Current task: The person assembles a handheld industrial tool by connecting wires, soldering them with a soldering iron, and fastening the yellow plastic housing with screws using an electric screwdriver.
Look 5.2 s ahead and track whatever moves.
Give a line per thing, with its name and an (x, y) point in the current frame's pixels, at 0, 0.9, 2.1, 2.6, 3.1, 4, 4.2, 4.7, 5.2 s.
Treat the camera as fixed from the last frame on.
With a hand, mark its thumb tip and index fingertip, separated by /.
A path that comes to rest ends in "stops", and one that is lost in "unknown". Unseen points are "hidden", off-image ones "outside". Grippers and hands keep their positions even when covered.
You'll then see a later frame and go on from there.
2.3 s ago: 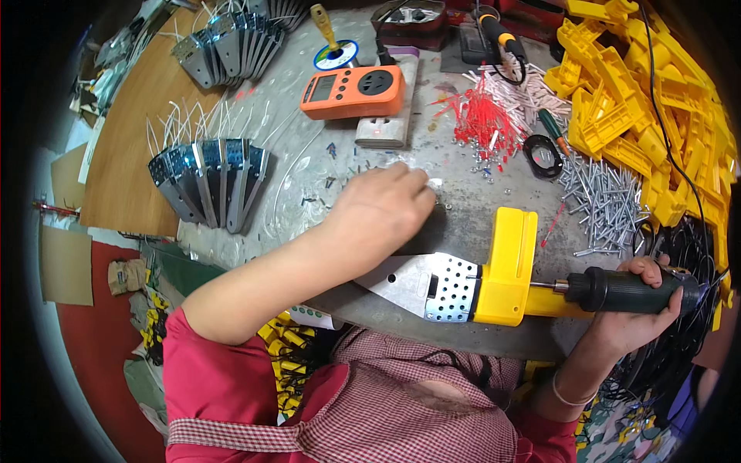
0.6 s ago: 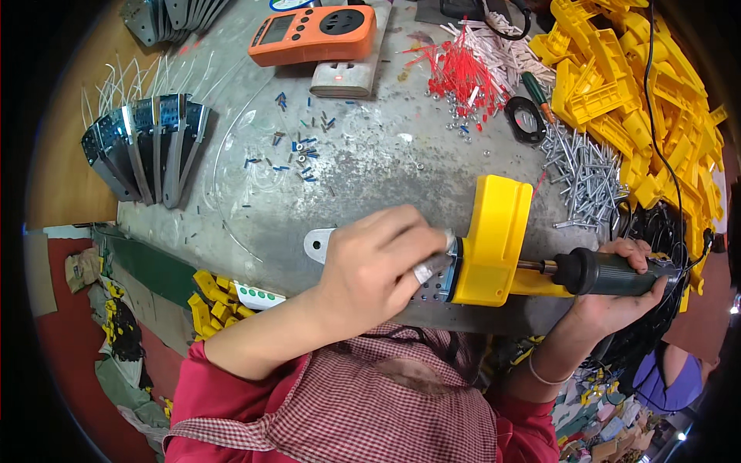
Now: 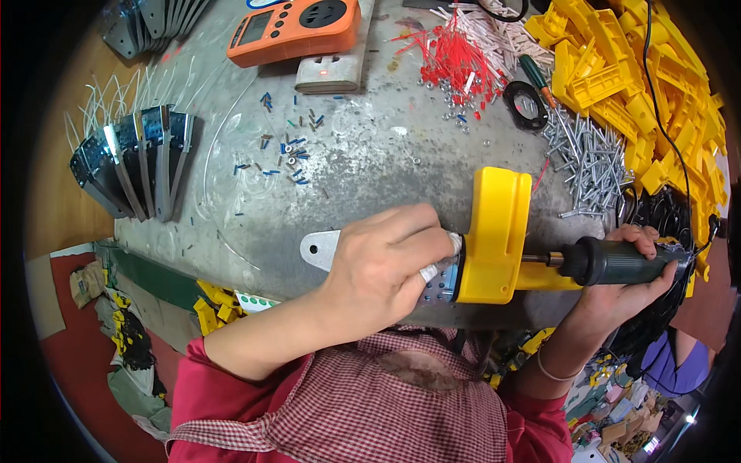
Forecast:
yellow tool housing with metal plate: (465, 266) (462, 262) (463, 259) (458, 261) (437, 251) (434, 239) (390, 207) (421, 239) (418, 246)
dark green electric screwdriver: (614, 262) (602, 297) (605, 294) (602, 295) (597, 309) (655, 235) stops
black power cord: hidden hidden hidden hidden hidden (699, 275) (677, 262) (716, 257) (715, 343)
left hand: (432, 260)/(441, 249) (444, 294)/(457, 226) (423, 293)/(416, 288) (418, 290)/(421, 275) (393, 294)/(398, 278) (371, 272)/(396, 201) (338, 244)/(348, 171) (348, 289)/(373, 266) (557, 434)/(610, 332)
right hand: (673, 263)/(656, 235) (659, 310)/(651, 277) (658, 307)/(646, 275) (659, 304)/(646, 275) (650, 317)/(635, 284) (657, 256)/(654, 258) (664, 260)/(670, 271) (727, 257)/(721, 258) unknown

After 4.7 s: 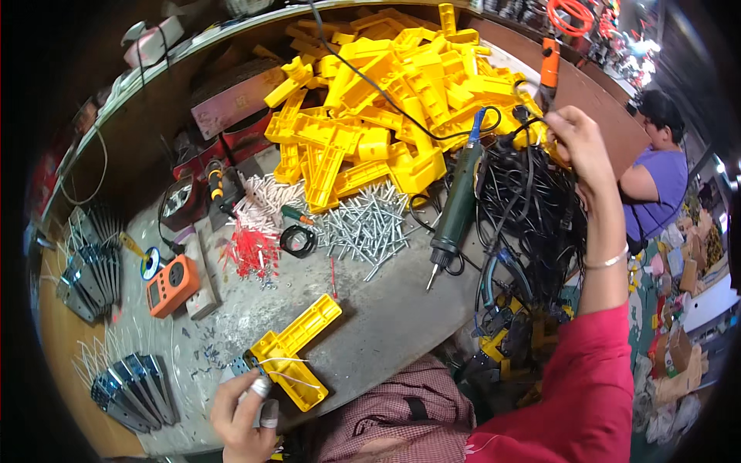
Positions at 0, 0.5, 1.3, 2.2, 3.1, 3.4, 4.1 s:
black power cord: (537, 133) (383, 266) (346, 348) (364, 327) (330, 351) (327, 350) (331, 345)
white insulating sleeve: hidden hidden hidden hidden (270, 321) (267, 323) (270, 343)
left hand: (269, 402)/(259, 380) (472, 412)/(449, 313) (300, 371)/(301, 347) (256, 295)/(265, 275) (262, 324)/(251, 295) (261, 322)/(246, 295) (277, 349)/(255, 320)
right hand: (546, 114)/(547, 124) (369, 178)/(345, 194) (348, 351)/(342, 342) (347, 330)/(354, 329) (311, 334)/(316, 334) (308, 344)/(313, 341) (316, 356)/(316, 351)

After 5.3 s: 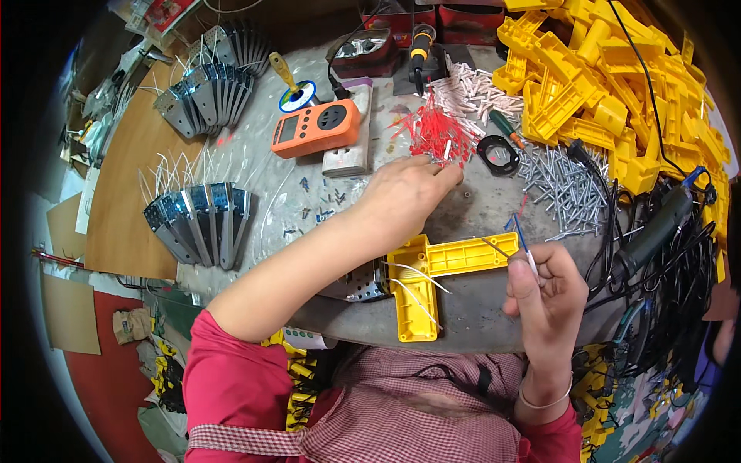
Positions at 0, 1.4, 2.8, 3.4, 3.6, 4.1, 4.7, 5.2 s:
black power cord: (567, 303) (560, 302) (619, 300) (585, 306) (570, 312) (523, 320) (524, 321) (532, 320)
small red lead wire: hidden hidden (522, 204) (522, 249) (515, 263) (369, 247) (388, 262) (403, 273)
white insulating sleeve: (531, 263) (523, 283) hidden hidden hidden hidden hidden (494, 307)
left hand: (418, 198)/(448, 172) (473, 278)/(457, 212) (495, 205)/(521, 178) (502, 262)/(498, 209) (473, 272)/(457, 222) (386, 267)/(391, 206) (417, 287)/(430, 207) (419, 285)/(425, 217)
right hand: (510, 262)/(515, 272) (492, 283)/(501, 284) (623, 318)/(596, 307) (539, 260)/(521, 263) (501, 261)/(502, 262) (445, 316)/(456, 307) (460, 296)/(455, 280) (455, 290)/(465, 286)

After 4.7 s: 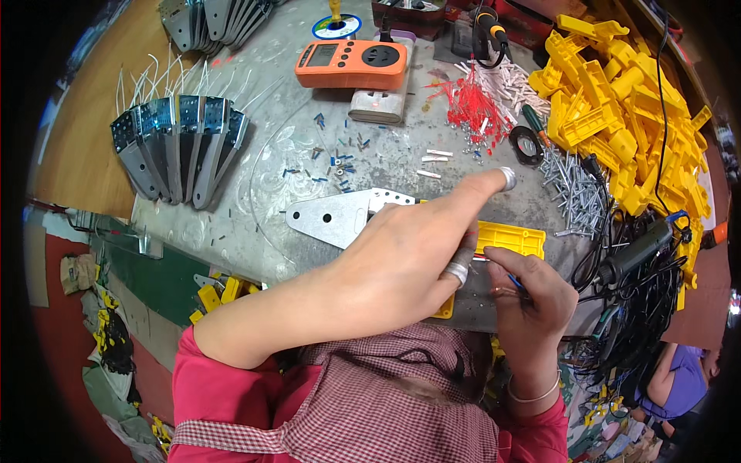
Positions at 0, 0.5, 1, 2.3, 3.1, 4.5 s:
black power cord: (556, 301) (562, 301) (563, 295) (542, 306) (547, 300) (519, 336)
small red lead wire: (436, 222) (448, 238) (429, 227) (457, 237) (450, 259) hidden
left hand: (452, 256)/(496, 174) (456, 254)/(492, 183) (461, 255)/(472, 168) (450, 257)/(506, 183) (453, 266)/(506, 200) (451, 229)/(496, 153)
right hand: (491, 271)/(493, 253) (489, 265)/(498, 261) (498, 253)/(501, 240) (483, 264)/(492, 256) (473, 275)/(484, 266) (493, 246)/(495, 234)

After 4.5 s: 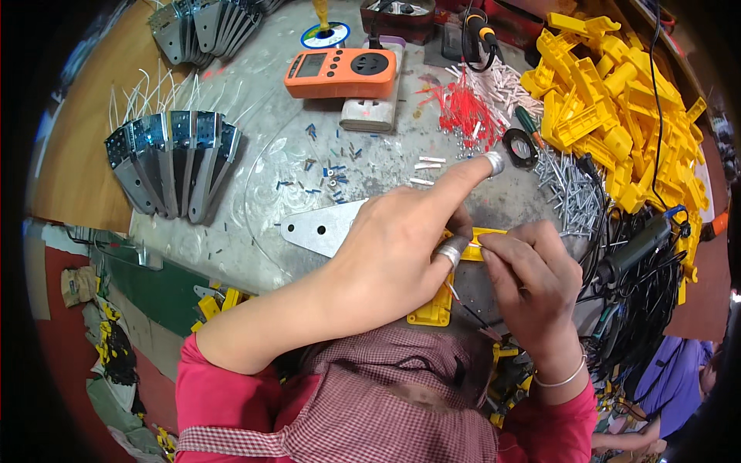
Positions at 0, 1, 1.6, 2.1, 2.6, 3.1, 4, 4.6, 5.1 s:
black power cord: (515, 343) (521, 336) (549, 304) (545, 307) (549, 307) (552, 305) (509, 300) (553, 315) (553, 315)
black and orange soldering iron: (480, 29) (480, 29) (480, 29) (480, 29) (480, 29) (480, 29) (480, 29) (480, 29) (555, 17)
thin solder wire: (245, 191) (245, 191) (245, 191) (245, 191) (245, 191) (245, 191) (245, 191) (246, 174) (322, 150)
left hand: (444, 238)/(487, 162) (451, 248)/(495, 178) (455, 254)/(475, 167) (442, 255)/(494, 165) (441, 254)/(491, 162) (437, 260)/(500, 177) (441, 268)/(501, 212) (268, 272)/(284, 245) (359, 219)/(371, 175)
right hand: (487, 254)/(489, 243) (468, 320)/(479, 289) (479, 268)/(473, 248) (476, 260)/(478, 256) (474, 268)/(482, 254) (471, 278)/(479, 264) (474, 274)/(471, 264) (560, 249)/(563, 231) (530, 18)/(533, 11)

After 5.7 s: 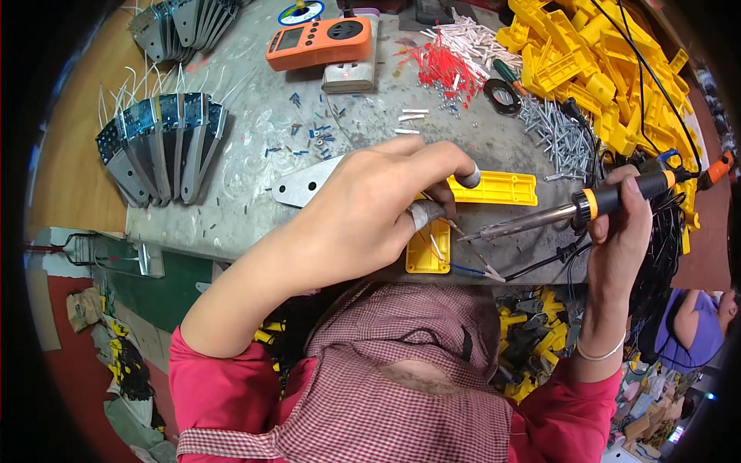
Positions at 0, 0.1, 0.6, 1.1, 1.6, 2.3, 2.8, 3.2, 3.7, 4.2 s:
yellow tool housing with metal plate: (423, 197) (423, 197) (423, 197) (423, 197) (423, 197) (423, 197) (423, 197) (404, 189) (419, 169) (420, 178)
black and orange soldering iron: (591, 204) (589, 200) (581, 198) (582, 200) (588, 229) (572, 231) (606, 220) (569, 6) outside outside
thin solder wire: (345, 130) (347, 128) (351, 123) (321, 123) (350, 146) (313, 153) (284, 154) (267, 155) stops
white insulating sleeve: (493, 277) (493, 277) (493, 277) (493, 277) (493, 277) (493, 277) (493, 277) (495, 264) (496, 249) (497, 233)
left hand: (415, 204)/(454, 175) (405, 201)/(456, 170) (405, 200)/(464, 170) (395, 200)/(438, 156) (416, 237)/(448, 193) (407, 237)/(460, 197) (400, 239)/(414, 198) (436, 276)/(451, 260) (424, 211)/(443, 189) (415, 224)/(432, 201)
right hand: (631, 176)/(610, 183) (626, 174)/(607, 181) (617, 172)/(599, 182) (615, 173)/(599, 183) (628, 199)/(605, 205) (612, 200)/(590, 211) (645, 194)/(623, 199) (587, 10)/(572, 15) (507, 187)/(506, 177) (504, 239)/(486, 219)

